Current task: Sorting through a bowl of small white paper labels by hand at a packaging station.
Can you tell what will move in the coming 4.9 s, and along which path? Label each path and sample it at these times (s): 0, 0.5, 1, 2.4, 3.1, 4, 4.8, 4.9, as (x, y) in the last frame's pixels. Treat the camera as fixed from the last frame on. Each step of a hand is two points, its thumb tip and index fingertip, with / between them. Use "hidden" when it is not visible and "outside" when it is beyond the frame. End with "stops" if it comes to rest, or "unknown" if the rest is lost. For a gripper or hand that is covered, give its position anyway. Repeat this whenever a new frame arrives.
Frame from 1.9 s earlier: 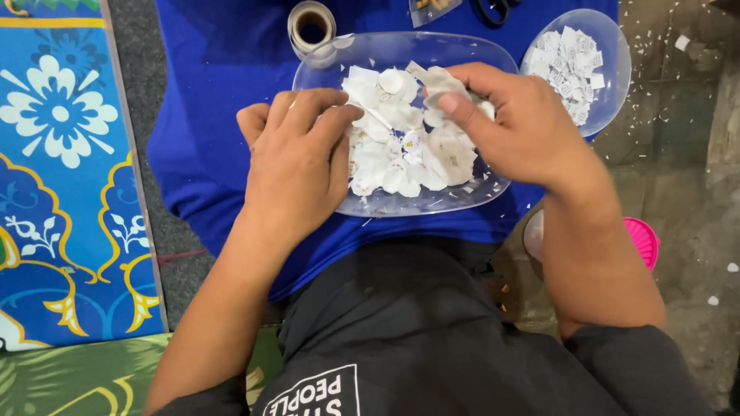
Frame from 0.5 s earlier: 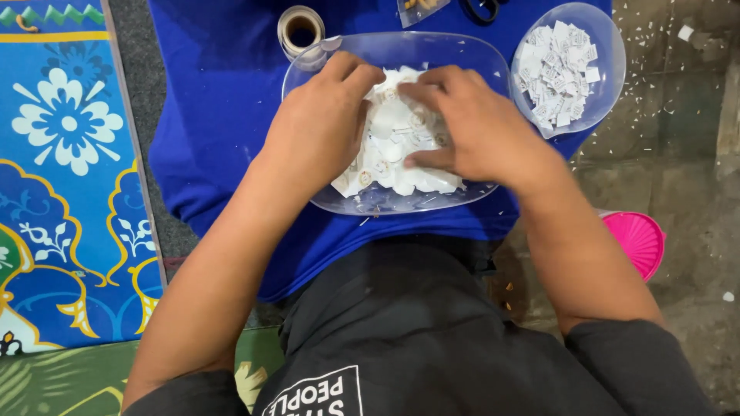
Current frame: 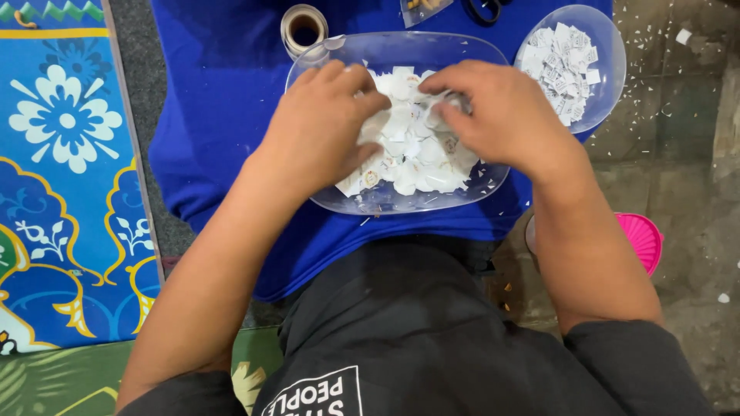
small square white label: hidden hidden hidden hidden (423, 122) (568, 193) stops
left hand: (374, 145)/(380, 105) (327, 94)/(338, 105) (326, 89)/(357, 65) (359, 114)/(362, 103) (373, 126)/(374, 112) (366, 125)/(359, 118) (358, 112)/(353, 111) (369, 115)/(356, 111)
right hand: (439, 112)/(422, 90) (465, 103)/(443, 72) (435, 138)/(426, 75) (421, 149)/(422, 121) (415, 132)/(417, 132) (592, 75)/(584, 76) (404, 176)/(411, 153) (404, 166)/(417, 157)

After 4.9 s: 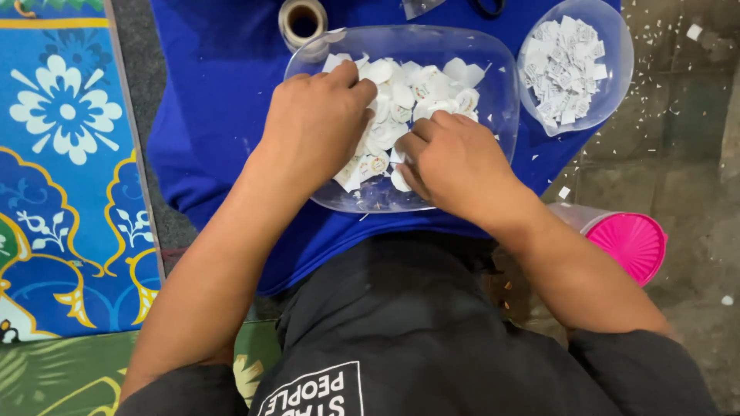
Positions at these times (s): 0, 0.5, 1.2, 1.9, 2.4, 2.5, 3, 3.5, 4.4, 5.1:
bunch of white paper labels: (398, 120) (404, 125) (399, 117) (398, 116) (396, 120) (396, 120) (396, 120) (396, 120) (376, 118) (369, 130)
left hand: (367, 111)/(354, 106) (362, 113)/(360, 101) (414, 138)/(435, 127) (422, 171)/(428, 146) (456, 387)/(487, 372) (466, 368)/(481, 352) (476, 178)/(464, 120) (431, 122)/(435, 113) (399, 176)/(376, 167) (291, 149)/(291, 105)
right hand: (402, 163)/(416, 154) (481, 118)/(476, 120) (532, 106)/(534, 103) (460, 125)/(468, 119) (489, 118)/(491, 116) (490, 119)/(491, 116) (473, 146)/(469, 144) (490, 132)/(483, 110) (404, 170)/(398, 148) (393, 162)/(385, 103)

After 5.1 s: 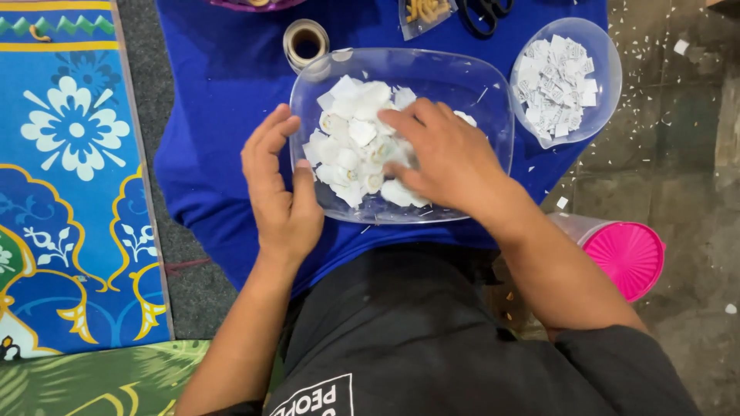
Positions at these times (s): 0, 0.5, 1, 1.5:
bunch of white paper labels: (370, 143) (387, 143) (400, 148) (393, 146)
left hand: (295, 162)/(295, 120) (294, 170)/(304, 134) (299, 179)/(319, 157) (301, 180)/(322, 161)
right hand: (393, 173)/(385, 117) (454, 110)/(438, 104) (483, 102)/(461, 85) (429, 142)/(411, 116)

